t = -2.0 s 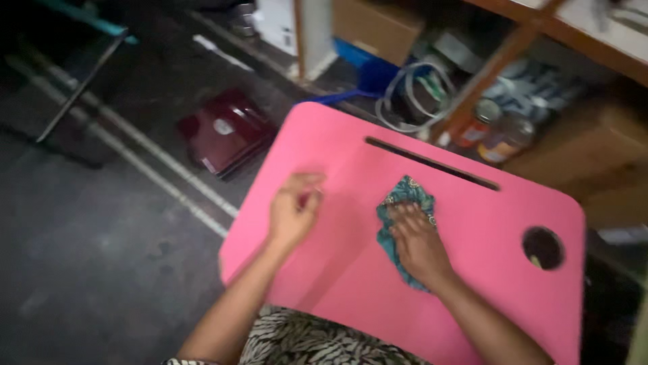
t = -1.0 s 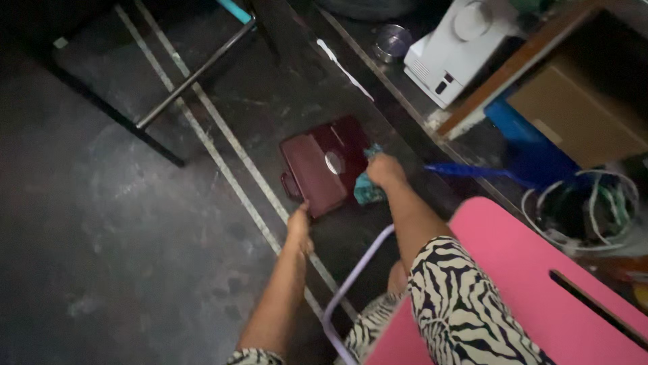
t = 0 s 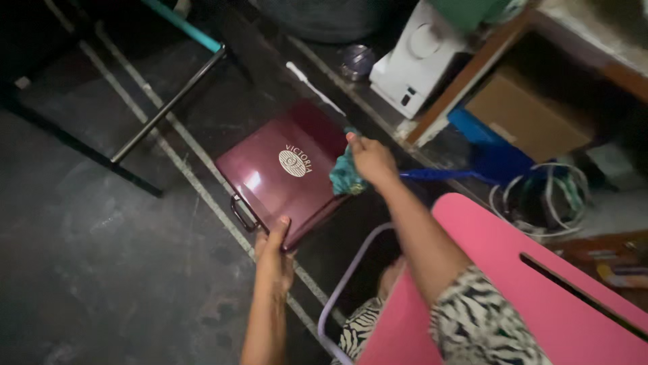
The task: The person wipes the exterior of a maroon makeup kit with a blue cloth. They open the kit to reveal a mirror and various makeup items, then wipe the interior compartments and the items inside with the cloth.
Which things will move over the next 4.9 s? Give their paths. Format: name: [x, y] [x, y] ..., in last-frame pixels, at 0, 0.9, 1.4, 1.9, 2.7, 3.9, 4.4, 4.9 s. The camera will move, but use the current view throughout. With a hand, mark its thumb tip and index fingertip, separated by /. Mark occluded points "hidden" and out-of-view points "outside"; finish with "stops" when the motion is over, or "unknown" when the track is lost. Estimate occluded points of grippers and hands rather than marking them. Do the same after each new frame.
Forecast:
maroon makeup kit: [288, 172] [383, 243] [377, 216] [394, 211] [402, 209] [399, 200] [393, 206] [394, 205]
teal patterned cloth: [347, 172] [443, 214] [419, 194] [428, 192] [479, 157] [373, 231] [424, 227] [423, 227]
left hand: [283, 219]/[275, 209] [410, 297]/[415, 310] [409, 262]/[423, 284] [376, 234]/[371, 212] [343, 208]/[334, 187] [317, 193]/[313, 182] [347, 189]/[339, 189] [352, 188]/[338, 189]
right hand: [352, 137]/[356, 145] [428, 186]/[439, 204] [408, 165]/[416, 157] [420, 160]/[434, 143] [469, 160]/[476, 165] [358, 257]/[353, 218] [406, 239]/[410, 205] [404, 239]/[408, 204]

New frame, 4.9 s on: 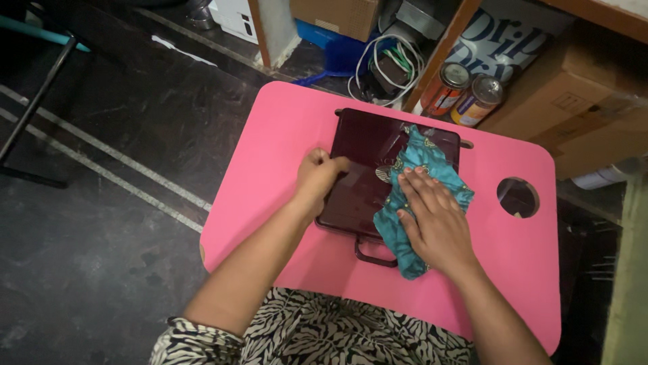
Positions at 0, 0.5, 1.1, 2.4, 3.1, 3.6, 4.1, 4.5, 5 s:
maroon makeup kit: [387, 177] [388, 177] [392, 182] [400, 177] [396, 172] [403, 175] [400, 176] [395, 175] [395, 173]
teal patterned cloth: [419, 198] [408, 198] [342, 186] [434, 180] [433, 207] [388, 206] [400, 156] [408, 205] [426, 203]
left hand: [343, 165]/[329, 167] [341, 160]/[334, 162] [291, 183]/[299, 180] [395, 171]/[393, 136] [397, 169]/[393, 132] [391, 160]/[378, 119] [378, 149]/[371, 112] [377, 152]/[367, 122] [373, 177]/[379, 151]
right hand: [400, 212]/[402, 175] [388, 213]/[388, 174] [322, 196]/[320, 161] [441, 159]/[445, 145] [450, 194]/[446, 174] [364, 224]/[370, 182] [385, 138]/[403, 109] [390, 212]/[399, 173] [419, 205]/[430, 160]

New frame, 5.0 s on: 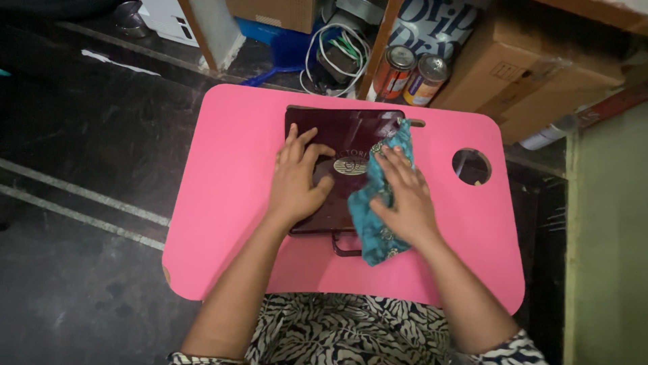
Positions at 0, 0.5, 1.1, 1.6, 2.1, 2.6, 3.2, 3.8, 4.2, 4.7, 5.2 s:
maroon makeup kit: [348, 172] [355, 171] [355, 168] [356, 175] [360, 170] stops
teal patterned cloth: [383, 198] [330, 196] [341, 214] [310, 167] [401, 162] [438, 217] [437, 190] stops
left hand: [327, 180]/[329, 153] [312, 152]/[312, 135] [273, 184]/[272, 154] [330, 228]/[295, 177] [358, 239]/[374, 213] [357, 236]/[361, 198] [348, 229]/[360, 209] [356, 211]/[371, 172] [364, 213]/[371, 188] [346, 229]/[312, 197] [347, 226]/[323, 191]
right hand: [377, 200]/[380, 155] [294, 218]/[296, 176] [343, 209]/[345, 170] [292, 142]/[287, 128] [420, 141]/[420, 117] [456, 218]/[453, 190] [392, 235]/[409, 187] [392, 237]/[423, 184] [391, 234]/[426, 186] [384, 232]/[427, 182] [383, 230]/[425, 180]

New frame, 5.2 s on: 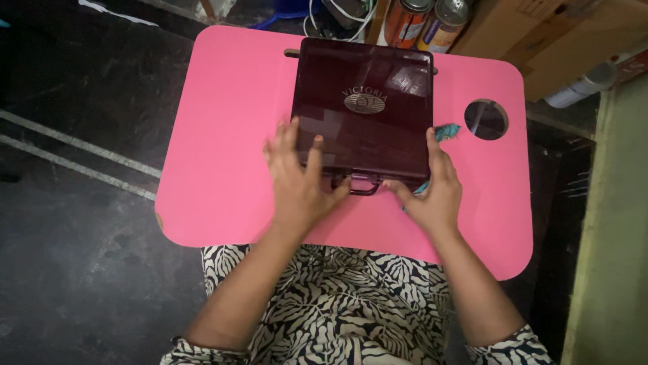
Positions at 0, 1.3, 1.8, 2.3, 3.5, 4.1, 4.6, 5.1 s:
maroon makeup kit: [362, 112] [366, 125] [357, 127] [348, 135] [343, 145] [336, 147] [335, 154] [338, 155]
left hand: [344, 178]/[317, 138] [399, 129]/[411, 119] outside outside [271, 50]/[262, 27] [340, 154]/[297, 86] [302, 157]/[256, 97] [281, 159]/[233, 102]
right hand: [384, 184]/[433, 128] [392, 184]/[429, 136] [405, 197]/[411, 158] [438, 208]/[429, 187] [390, 155]/[410, 125] [348, 164]/[381, 104] [370, 166]/[400, 104] [392, 166]/[421, 114]

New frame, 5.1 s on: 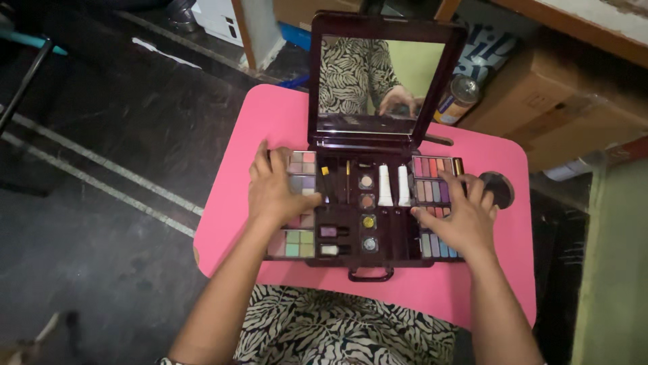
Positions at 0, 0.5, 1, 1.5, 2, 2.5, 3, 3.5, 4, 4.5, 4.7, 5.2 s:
teal patterned cloth: hidden [464, 208] [407, 218] [405, 224] [400, 230] [391, 235] [387, 237] [375, 181] [329, 178] [328, 182] [325, 175] [327, 176]
small black and gold makeup brushes: [338, 180] [338, 180] [338, 180] [346, 170] [349, 167] [351, 165] [353, 163] [260, 139] [242, 154] [253, 122] [278, 128] [283, 126]
left hand: [318, 201]/[282, 149] [313, 191]/[276, 144] [330, 176]/[329, 179] [338, 172]/[338, 173] [353, 178]/[337, 167] [348, 177]/[336, 167] [350, 175]/[340, 166] [267, 145]/[266, 141] [277, 154]/[258, 165] [276, 131]/[269, 129] [290, 148]/[271, 135] [282, 137]/[276, 133]
right hand: [415, 217]/[443, 173] [439, 202]/[466, 167] [416, 205]/[415, 186] [412, 210]/[408, 199] [407, 216]/[404, 205] [399, 220]/[394, 211] [397, 222]/[391, 211] [377, 180]/[385, 166] [335, 207]/[327, 200] [343, 205]/[329, 199] [336, 209]/[330, 200] [337, 210]/[337, 200]

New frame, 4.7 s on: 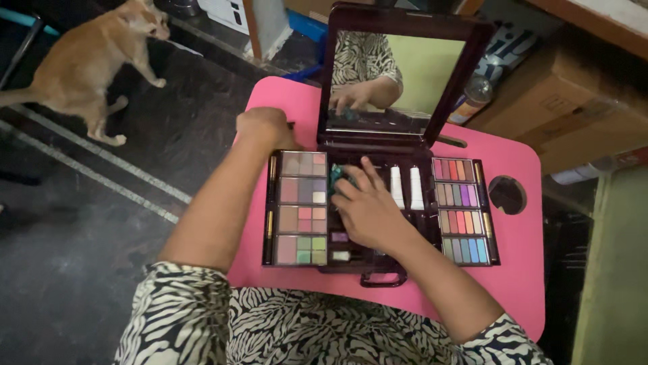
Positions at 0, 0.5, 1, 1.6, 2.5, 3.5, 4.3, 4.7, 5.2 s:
teal patterned cloth: [338, 178] [339, 180] [360, 165] [361, 161] [414, 161] [361, 159] [362, 193] [357, 196] [360, 186]
small black and gold makeup brushes: [289, 126] [292, 124] [303, 136] [307, 140] [306, 139] [307, 139] [310, 138] [310, 134] [322, 94]
left hand: [297, 145]/[278, 130] [289, 134]/[283, 128] [303, 142]/[302, 130] [305, 148]/[304, 137] [307, 145]/[301, 141] [310, 145]/[298, 144] [311, 143]/[302, 143] [308, 143]/[304, 137] [326, 92]/[325, 76]
right hand: [344, 211]/[339, 201] [345, 213]/[346, 202] [363, 197]/[361, 188] [354, 187]/[359, 176] [408, 156]/[411, 151] [363, 177]/[367, 169] [367, 211]/[362, 203] [365, 211]/[361, 205] [369, 200]/[365, 197]

